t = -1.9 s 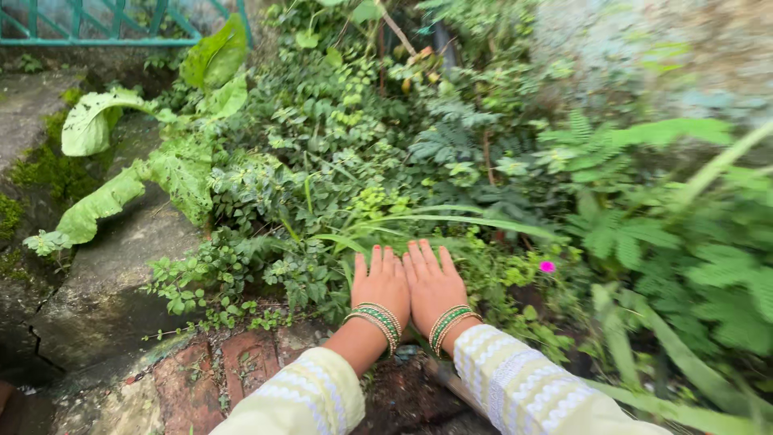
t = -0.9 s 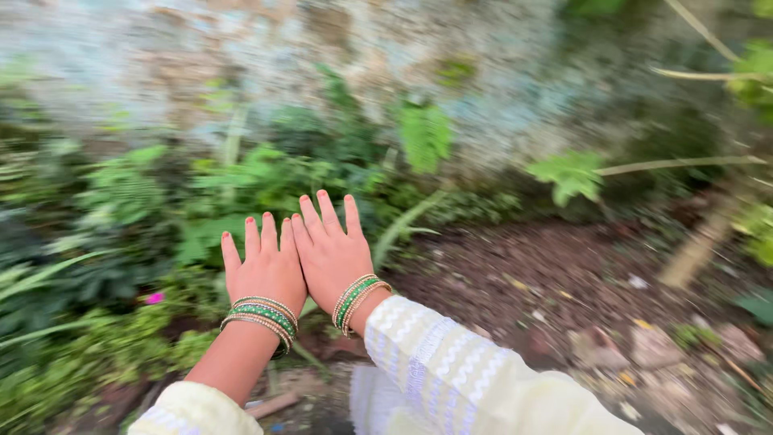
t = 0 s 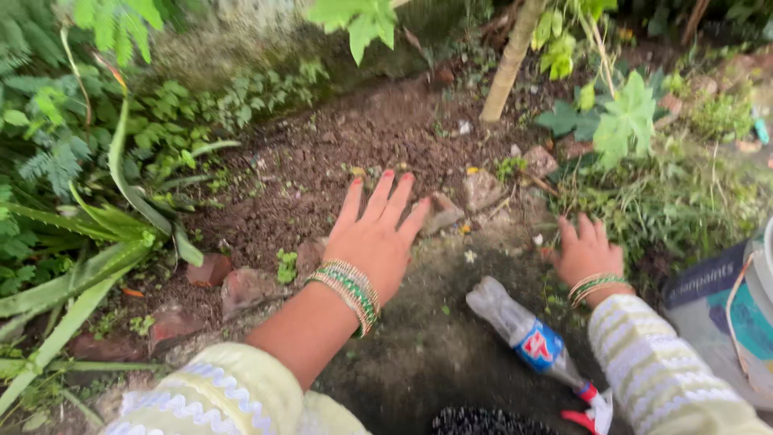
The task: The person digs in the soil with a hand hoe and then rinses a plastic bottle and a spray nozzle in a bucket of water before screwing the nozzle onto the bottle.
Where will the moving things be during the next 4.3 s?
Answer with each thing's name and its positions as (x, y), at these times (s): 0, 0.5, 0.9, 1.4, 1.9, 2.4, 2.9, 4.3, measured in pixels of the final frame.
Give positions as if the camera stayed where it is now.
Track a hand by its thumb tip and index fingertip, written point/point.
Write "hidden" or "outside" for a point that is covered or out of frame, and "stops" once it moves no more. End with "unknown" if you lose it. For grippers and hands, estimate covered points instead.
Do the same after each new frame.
clear plastic bottle with blue label: (527, 335) (527, 335) (527, 335) (485, 283) (426, 234) (449, 234) (550, 275) (446, 233)
red and white spray nozzle with tube: (595, 408) (588, 377) (583, 358) (579, 339) (534, 170) (594, 125) (667, 193) (577, 133)
white plastic paint bucket: (731, 317) (731, 317) (731, 317) (731, 317) (731, 317) outside (747, 327) (488, 312)
left hand: (405, 253)/(422, 195) (289, 238)/(271, 177) (403, 253)/(418, 203) (403, 267)/(418, 219) (402, 263)/(392, 174) (431, 250)/(408, 163) (472, 271)/(466, 187) (419, 244)/(401, 175)
right hand: (543, 252)/(563, 216) (428, 218)/(447, 176) (500, 295)/(514, 262) (500, 323)/(505, 267) (493, 220)/(512, 170) (754, 277)/(760, 293) (615, 292)/(633, 309) (568, 120)/(579, 125)

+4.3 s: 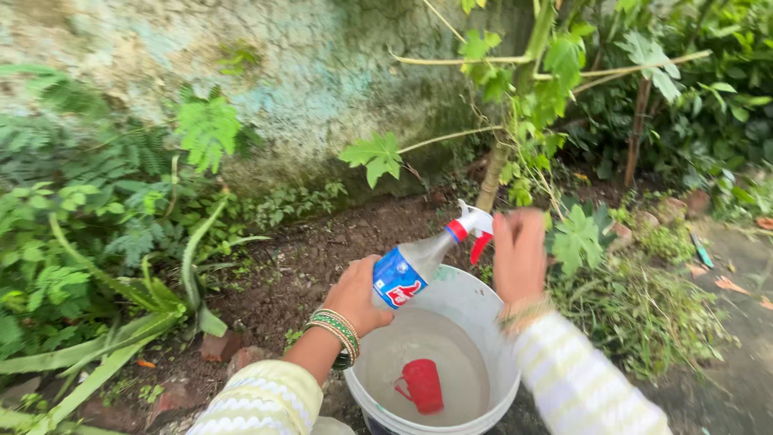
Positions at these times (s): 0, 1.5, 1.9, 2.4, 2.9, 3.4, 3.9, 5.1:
clear plastic bottle with blue label: (393, 280) (251, 294) (245, 294) (286, 298) (289, 293) (285, 295) (276, 326) (325, 289)
red and white spray nozzle with tube: (473, 224) (347, 242) (350, 243) (378, 202) (381, 212) (427, 199) (474, 153) (352, 198)
left hand: (391, 317)/(379, 259) (347, 262)/(334, 247) (339, 266)/(328, 246) (360, 242)/(343, 229) (354, 247)/(350, 238) (361, 257)/(349, 243) (335, 263)/(318, 258) (387, 234)/(368, 220)
right hand: (496, 221)/(506, 225) (360, 253)/(357, 228) (358, 270)/(344, 224) (356, 215)/(379, 224) (368, 222)/(371, 223) (414, 224)/(404, 199) (456, 167)/(471, 155) (441, 284)/(433, 287)

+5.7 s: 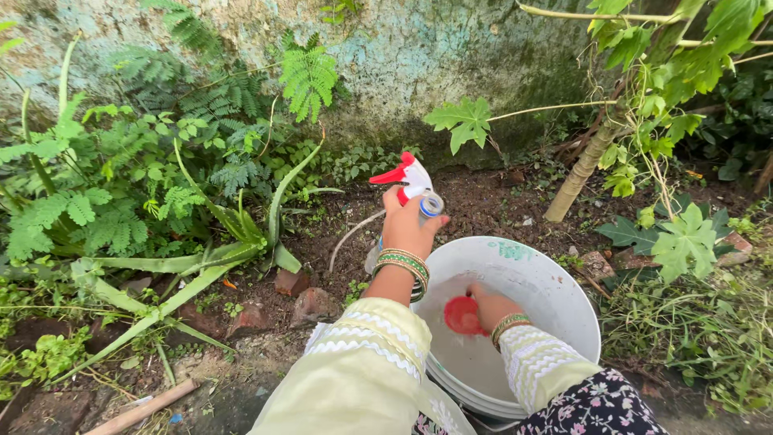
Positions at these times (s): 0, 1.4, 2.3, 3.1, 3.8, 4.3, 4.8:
clear plastic bottle with blue label: (379, 248) (376, 244) (383, 246) (471, 288) (446, 329) (442, 341) (443, 349)
red and white spray nozzle with tube: (412, 178) (429, 182) (441, 188) (474, 202) (439, 208) (442, 231) (435, 232)
small red plastic mug: (464, 315) (589, 232) (544, 213) (503, 323) stops
left hand: (444, 217)/(428, 200) (446, 231)/(434, 210) (452, 235)/(443, 213) (496, 245)/(473, 232) (426, 244)/(441, 239) (413, 268)/(433, 255) (411, 270)/(432, 255)
right hand: (479, 310)/(472, 295) (509, 247)/(520, 230) (496, 229)/(495, 213) (493, 323)/(501, 316) (435, 298)/(454, 281) (435, 316)/(454, 304) (433, 321)/(445, 300)

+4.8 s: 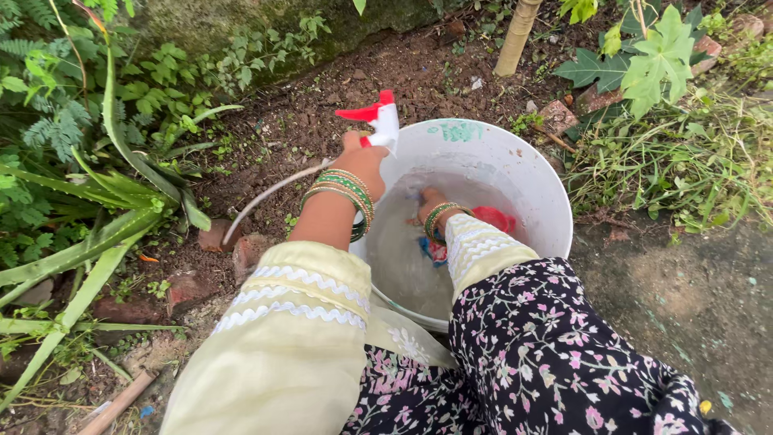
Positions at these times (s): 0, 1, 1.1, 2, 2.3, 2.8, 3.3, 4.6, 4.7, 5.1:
clear plastic bottle with blue label: (431, 245) (398, 206) (396, 207) (395, 205) (397, 210) (395, 209) (396, 214) stops
red and white spray nozzle with tube: (382, 122) (366, 113) (369, 113) (361, 116) (362, 114) (358, 117) (356, 120) stops
left hand: (368, 181)/(388, 152) (361, 176)/(380, 144) (365, 175)/(382, 141) (359, 178)/(378, 145) (360, 176)/(375, 148) (358, 178)/(373, 152) stops
right hand: (412, 222)/(418, 196) (403, 230)/(405, 200) (401, 231)/(403, 200) (402, 234)/(399, 202) (401, 234)/(400, 203) (399, 236)/(398, 205) stops

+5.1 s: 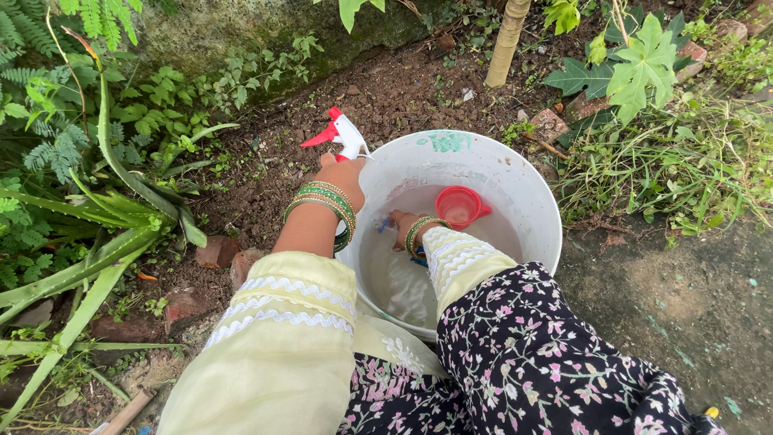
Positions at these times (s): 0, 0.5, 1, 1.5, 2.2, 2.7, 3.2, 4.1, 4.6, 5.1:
clear plastic bottle with blue label: (390, 228) (390, 228) (383, 225) (377, 236) (425, 236) (431, 242) (431, 237) (434, 239) (435, 239) (420, 238)
red and white spray nozzle with tube: (345, 135) (345, 134) (336, 134) (341, 135) (326, 135) (329, 140) (323, 148) (330, 148) (330, 153) (282, 59)
white plastic paint bucket: (448, 233) (448, 233) (448, 233) (446, 230) (436, 236) (438, 243) (436, 245) (445, 243) (444, 243) (492, 246)
left hand: (349, 193)/(362, 166) (348, 191)/(363, 164) (337, 191)/(357, 163) (337, 191)/(360, 159) (330, 203)/(347, 162) (326, 201)/(349, 168) (324, 199)/(347, 169) (330, 198)/(355, 171) (333, 201)/(355, 174) (318, 114)/(321, 94)
right hand: (397, 251)/(393, 221) (397, 251)/(393, 221) (392, 250)/(386, 219) (387, 257)/(381, 227) (384, 255)/(380, 226) (384, 257)/(379, 227) (386, 254)/(382, 224) (386, 260)/(382, 231) (385, 261)/(382, 233) (378, 214)/(381, 203)

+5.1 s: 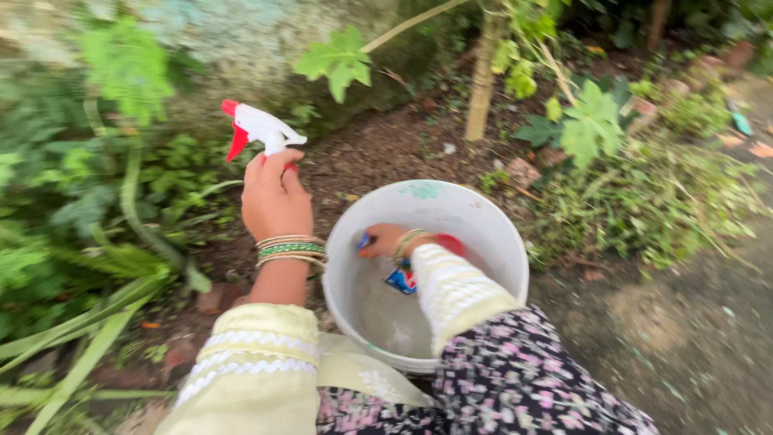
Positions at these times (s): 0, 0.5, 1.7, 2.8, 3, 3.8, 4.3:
clear plastic bottle with blue label: (403, 279) (399, 277) (400, 267) (325, 192) (231, 166) outside outside
red and white spray nozzle with tube: (261, 129) (104, 68) (172, 55) (267, 92) (67, 9) outside outside
left hand: (291, 171)/(294, 155) (174, 93)/(168, 77) (224, 75)/(219, 65) (346, 200)/(294, 159) (246, 141)/(164, 107) outside outside
right hand: (363, 256)/(367, 246) (372, 239)/(366, 232) (367, 240)/(366, 233) (286, 147)/(299, 132) (125, 92)/(154, 77) outside outside

